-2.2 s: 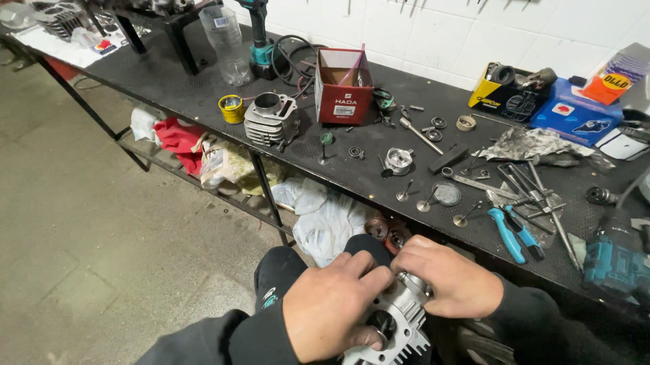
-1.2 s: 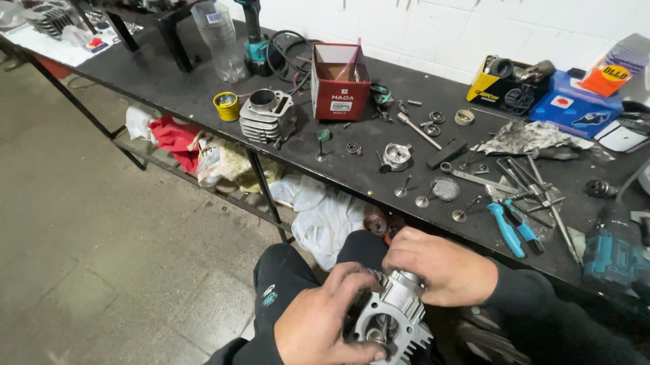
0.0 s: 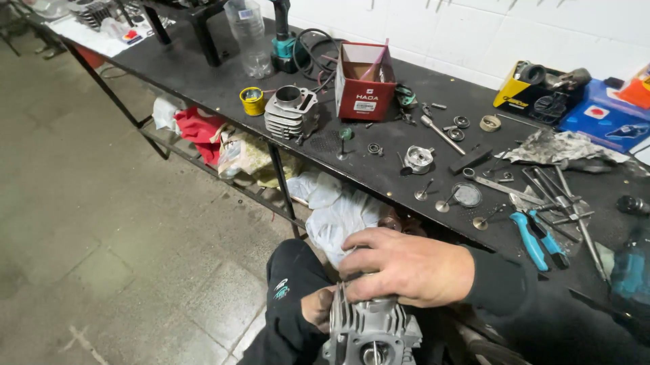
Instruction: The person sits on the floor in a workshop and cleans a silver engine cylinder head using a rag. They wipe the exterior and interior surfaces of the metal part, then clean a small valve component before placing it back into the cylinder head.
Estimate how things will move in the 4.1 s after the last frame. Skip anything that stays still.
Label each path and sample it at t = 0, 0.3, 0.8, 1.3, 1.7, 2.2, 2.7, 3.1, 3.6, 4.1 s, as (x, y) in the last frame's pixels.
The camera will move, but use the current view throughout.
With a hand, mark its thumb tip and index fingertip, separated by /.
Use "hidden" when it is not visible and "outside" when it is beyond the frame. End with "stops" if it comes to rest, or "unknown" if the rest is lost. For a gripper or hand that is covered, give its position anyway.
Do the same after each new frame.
silver finned cylinder head: (371, 331) (349, 299) (350, 299) (352, 302) (352, 297) (347, 292) (367, 313) (368, 316) (376, 295) (363, 309)
small steel engine valve: (374, 355) (372, 303) (382, 294) (385, 299) (379, 294) (374, 289) (386, 304) (384, 314) (379, 319) (374, 323)
left hand: (327, 298)/(377, 288) (300, 292)/(332, 259) (315, 309)/(322, 266) (325, 315)/(323, 267) (307, 296)/(326, 268) (301, 316)/(305, 255) (327, 287)/(343, 281) (317, 357)/(324, 280) (318, 283)/(339, 277) (324, 321)/(339, 281)
right hand: (386, 294)/(349, 296) (399, 309)/(403, 271) (391, 309)/(397, 280) (387, 313)/(396, 291) (383, 335)/(375, 282) (395, 302)/(377, 291) (406, 299)/(394, 271) (422, 299)/(389, 272) (424, 283)/(405, 255) (412, 304)/(411, 263)

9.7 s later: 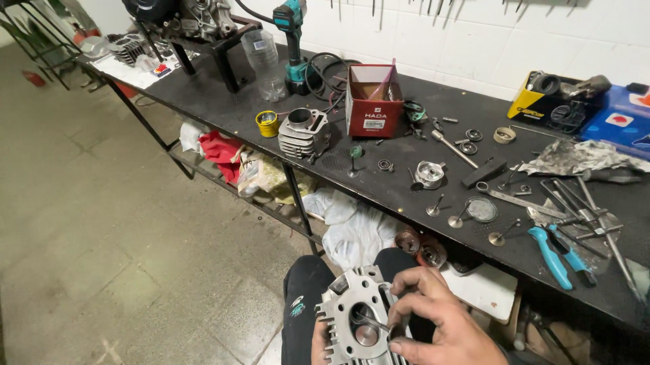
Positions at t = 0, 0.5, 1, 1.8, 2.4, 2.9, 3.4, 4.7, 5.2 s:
silver finned cylinder head: hidden (358, 315) (372, 304) (379, 296) (377, 297) (379, 300) (376, 295) (377, 298) (371, 294)
right hand: (397, 353)/(398, 326) (394, 349)/(399, 323) (407, 320)/(408, 286) (423, 262)/(417, 256) (405, 292)/(406, 262) (402, 293)/(394, 265) (407, 301)/(412, 285) (413, 290)/(424, 264) (399, 287)/(402, 259)

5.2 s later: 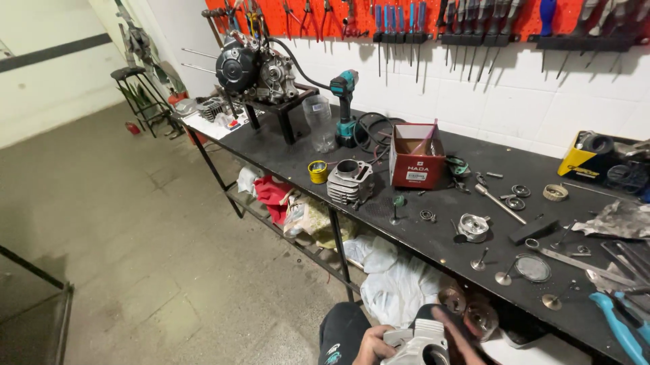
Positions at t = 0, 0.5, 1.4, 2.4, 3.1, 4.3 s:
silver finned cylinder head: (410, 349) (403, 343) outside outside outside outside
right hand: (440, 345)/(443, 313) (438, 351)/(434, 317) outside outside outside/(430, 362) outside/(409, 346)

